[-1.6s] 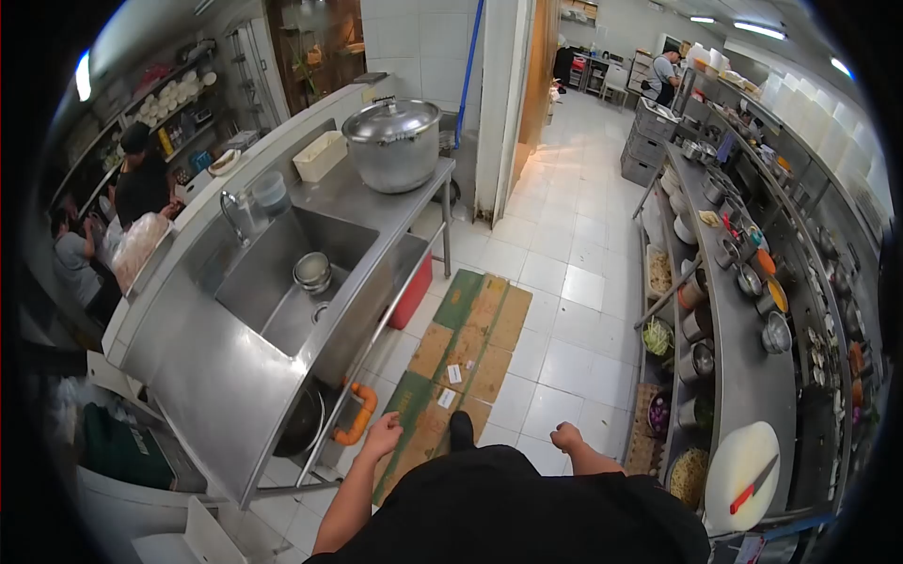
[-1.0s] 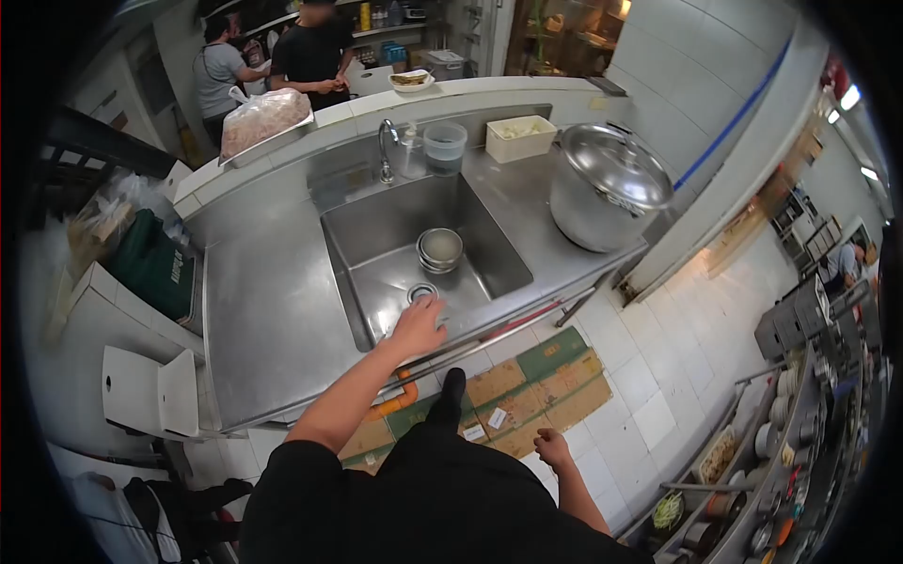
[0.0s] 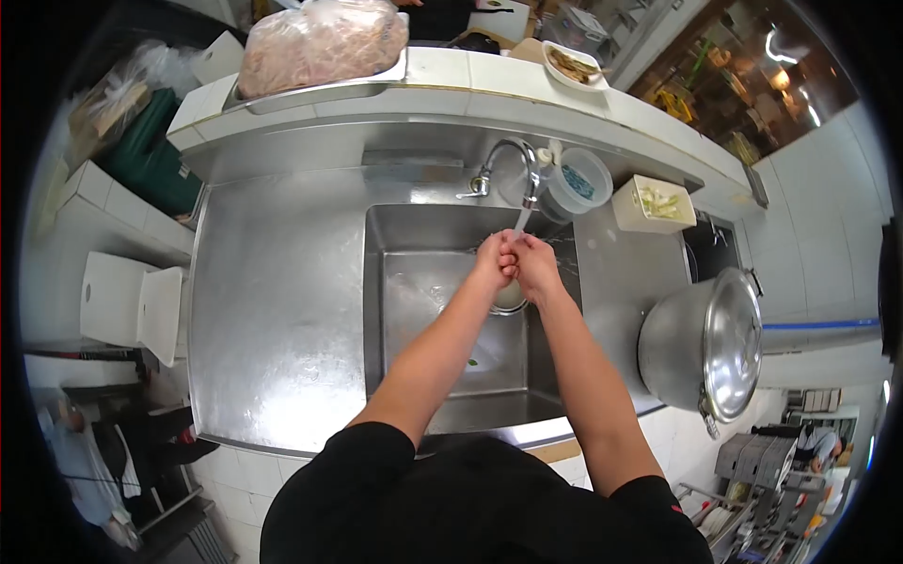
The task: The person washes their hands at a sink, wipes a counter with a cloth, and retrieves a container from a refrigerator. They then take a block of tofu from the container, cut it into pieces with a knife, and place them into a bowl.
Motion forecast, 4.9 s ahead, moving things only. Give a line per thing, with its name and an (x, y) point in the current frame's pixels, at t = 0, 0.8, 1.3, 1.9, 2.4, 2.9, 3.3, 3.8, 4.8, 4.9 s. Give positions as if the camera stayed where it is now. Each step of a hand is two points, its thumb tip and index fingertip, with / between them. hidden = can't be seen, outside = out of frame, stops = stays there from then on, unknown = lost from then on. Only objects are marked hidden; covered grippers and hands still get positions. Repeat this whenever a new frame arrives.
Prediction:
yellow cloth: outside outside outside outside outside outside outside outside (731, 531) (731, 528)
left hand: (509, 230)/(521, 231) (534, 231)/(509, 205) (648, 467)/(649, 462) (640, 463)/(637, 452) (636, 475)/(637, 461) (691, 528)/(698, 522) (663, 483)/(660, 475) (691, 488)/(688, 479) (725, 459)/(720, 455) (722, 462)/(718, 457)
right hand: (510, 240)/(504, 241) (516, 387)/(518, 376) (613, 482)/(626, 464) outside outside outside outside outside (737, 526)/(741, 527) (738, 524)/(742, 524)

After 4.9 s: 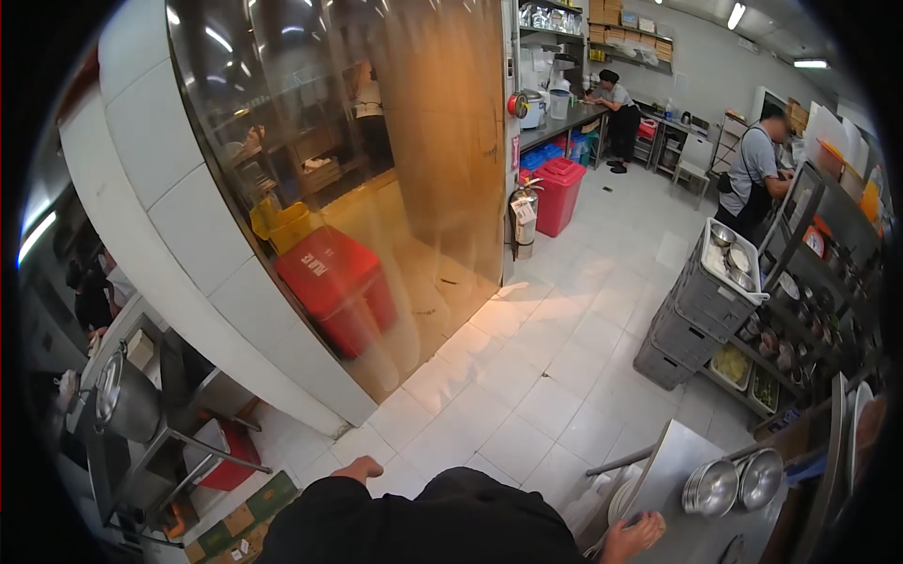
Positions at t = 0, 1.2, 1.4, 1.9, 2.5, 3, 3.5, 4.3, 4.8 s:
yellow cloth: (650, 523) (669, 421) (671, 421) hidden hidden hidden (269, 514) hidden hidden
left hand: (378, 471)/(374, 468) (526, 365)/(523, 365) (541, 368)/(538, 365) (415, 475)/(408, 477) (356, 561)/(358, 563) outside outside unknown
right hand: (629, 524)/(647, 514) (665, 407)/(685, 399) (664, 425)/(681, 406) (650, 434)/(654, 429) (553, 498)/(559, 489) (397, 495)/(406, 492) (257, 520)/(262, 518) unknown

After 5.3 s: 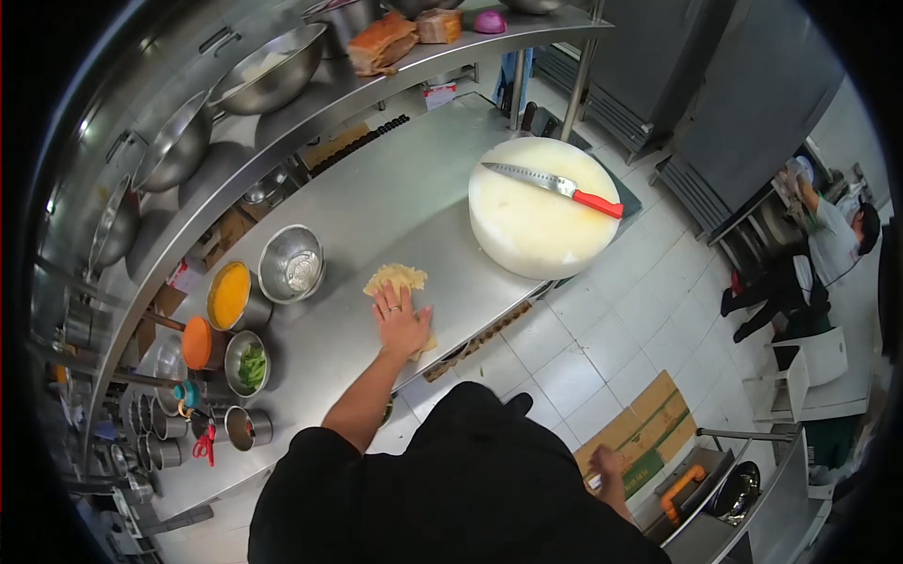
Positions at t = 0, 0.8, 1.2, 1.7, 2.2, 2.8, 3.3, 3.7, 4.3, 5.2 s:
yellow cloth: (397, 288) (422, 138) (479, 155) (399, 271) (441, 215) (315, 360) (543, 302) (447, 274) (464, 160) (516, 184)
red-handled knife: (556, 186) (556, 186) (556, 186) (556, 186) (556, 186) (556, 186) (556, 186) (547, 184) (618, 179) (669, 232)
left hand: (428, 310)/(402, 287) (449, 135)/(435, 125) (481, 173)/(487, 160) (402, 255)/(386, 251) (435, 217)/(448, 204) (329, 355)/(309, 348) (519, 299)/(526, 283) (460, 290)/(444, 266) (473, 161)/(457, 153) (555, 195)/(543, 188)
right hand: (594, 452)/(593, 450) (579, 461)/(576, 463) (601, 383)/(601, 383) (606, 412)/(601, 415) (548, 344)/(547, 348) (513, 326)/(503, 338) (576, 275)/(571, 273) (593, 214)/(580, 185) (653, 205)/(644, 186) (689, 249)/(684, 249)

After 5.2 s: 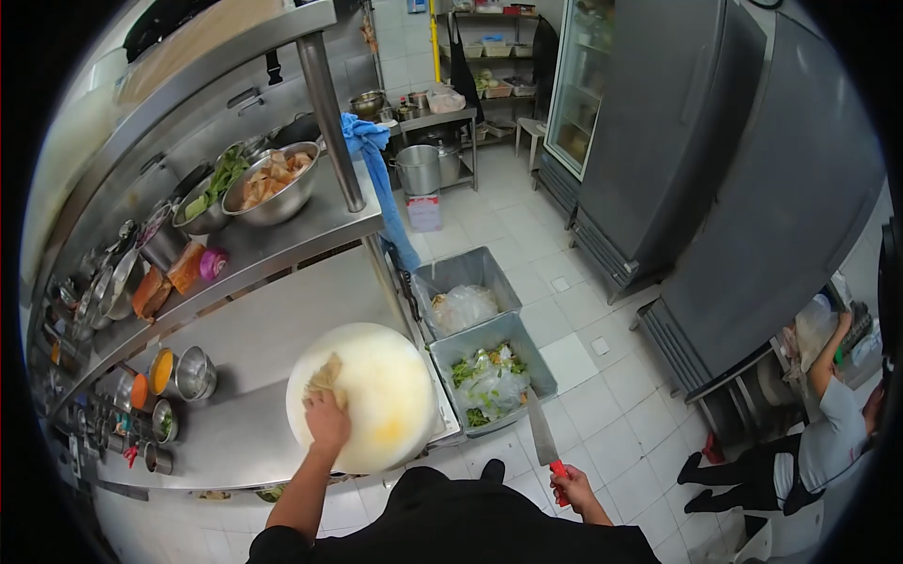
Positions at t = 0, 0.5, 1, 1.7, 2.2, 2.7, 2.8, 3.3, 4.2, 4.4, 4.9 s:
yellow cloth: (325, 379) (307, 442) (259, 451) (288, 441) (288, 441) (288, 441) (288, 441) (288, 441) (217, 468) (195, 458) (208, 447)
red-handled knife: (546, 444) (392, 397) (368, 389) (368, 389) (368, 389) (368, 389) (368, 389) (368, 389) (368, 389) (368, 389) hidden
left hand: (347, 403)/(334, 395) (286, 444)/(279, 438) (277, 464)/(257, 457) (281, 479)/(240, 443) outside outside outside outside (256, 561)/(254, 560) (233, 533)/(234, 530) (211, 548)/(219, 549)
right hand: (552, 476)/(551, 472) (415, 447)/(412, 423) (398, 500)/(386, 480) (439, 537)/(432, 525) (437, 558)/(430, 544) outside/(356, 561) outside (277, 555)/(267, 540) (200, 466)/(199, 447) (183, 454)/(173, 430) (178, 501)/(182, 486)

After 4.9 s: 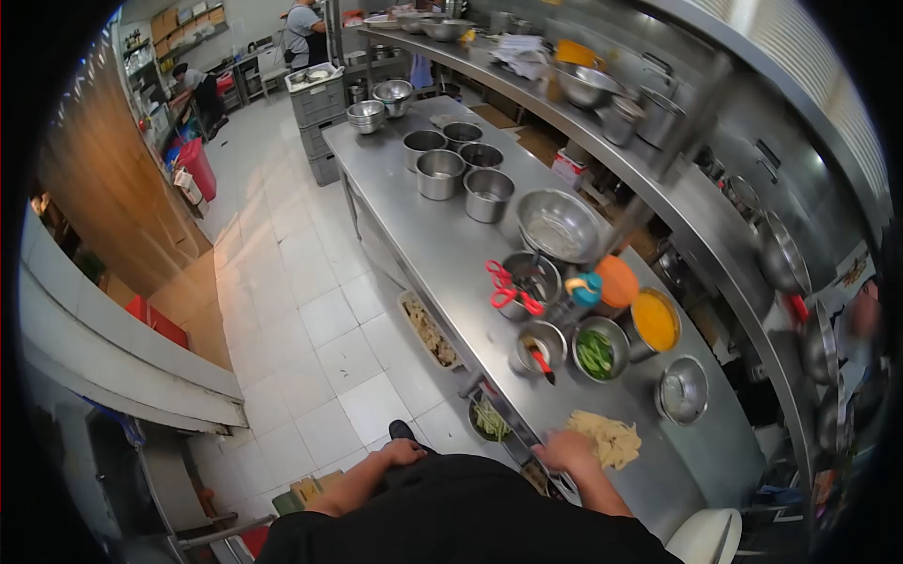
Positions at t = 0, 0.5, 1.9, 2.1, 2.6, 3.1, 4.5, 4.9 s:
small steel bowl: (392, 93) (392, 93) (389, 92) (423, 92) (322, 86) hidden hidden hidden
left hand: (425, 453)/(420, 451) (367, 338)/(368, 329) (204, 213)/(201, 220) (221, 177)/(219, 183) (224, 180)/(220, 189) (217, 148)/(216, 153) (217, 106)/(216, 109) (236, 88)/(235, 91)
right hand: (532, 452)/(548, 436) (374, 354)/(385, 338) (376, 89)/(385, 92) (416, 83)/(423, 84) (314, 78)/(316, 83) (267, 125)/(270, 128) (251, 92)/(252, 93) (260, 91)/(263, 92)

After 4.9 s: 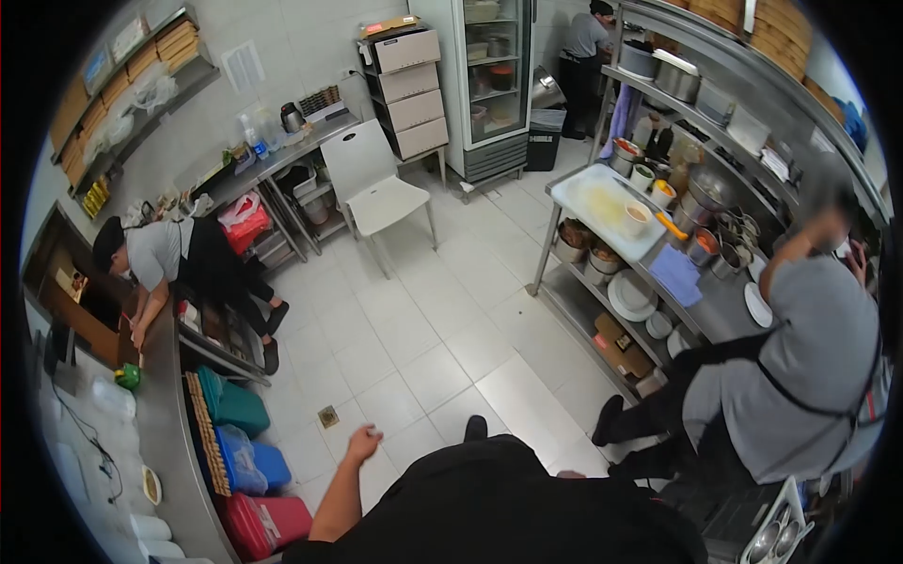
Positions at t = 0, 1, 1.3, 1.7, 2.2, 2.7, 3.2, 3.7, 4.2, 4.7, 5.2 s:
small steel bowl: hidden (469, 185) (487, 167) (498, 121) (543, 110) (559, 99) (571, 92) (547, 72) (510, 35) (498, 34) (498, 34)
glass refrigerator door: (491, 70) (491, 70) (491, 70) (491, 70) (491, 70) (491, 70) (456, 26) (461, 26) (427, 51) (413, 50) (413, 50)
left hand: (382, 435)/(371, 428) (420, 198)/(416, 200) (473, 160)/(470, 170) (485, 121)/(485, 126) (523, 68)/(521, 68) (539, 12)/(533, 7) (541, 11)/(536, 11) (558, 14)/(551, 14) (544, 19)/(531, 20) (529, 24)/(526, 17) (485, 36)/(482, 33)
right hand: (551, 490)/(556, 486) (468, 193)/(469, 189) (488, 166)/(486, 162) (515, 112)/(523, 112) (547, 108)/(546, 114) (563, 97)/(562, 102) (580, 89)/(579, 92) (560, 70)/(557, 71) (522, 32)/(520, 37) (509, 48)/(505, 44) (500, 32)/(497, 26)

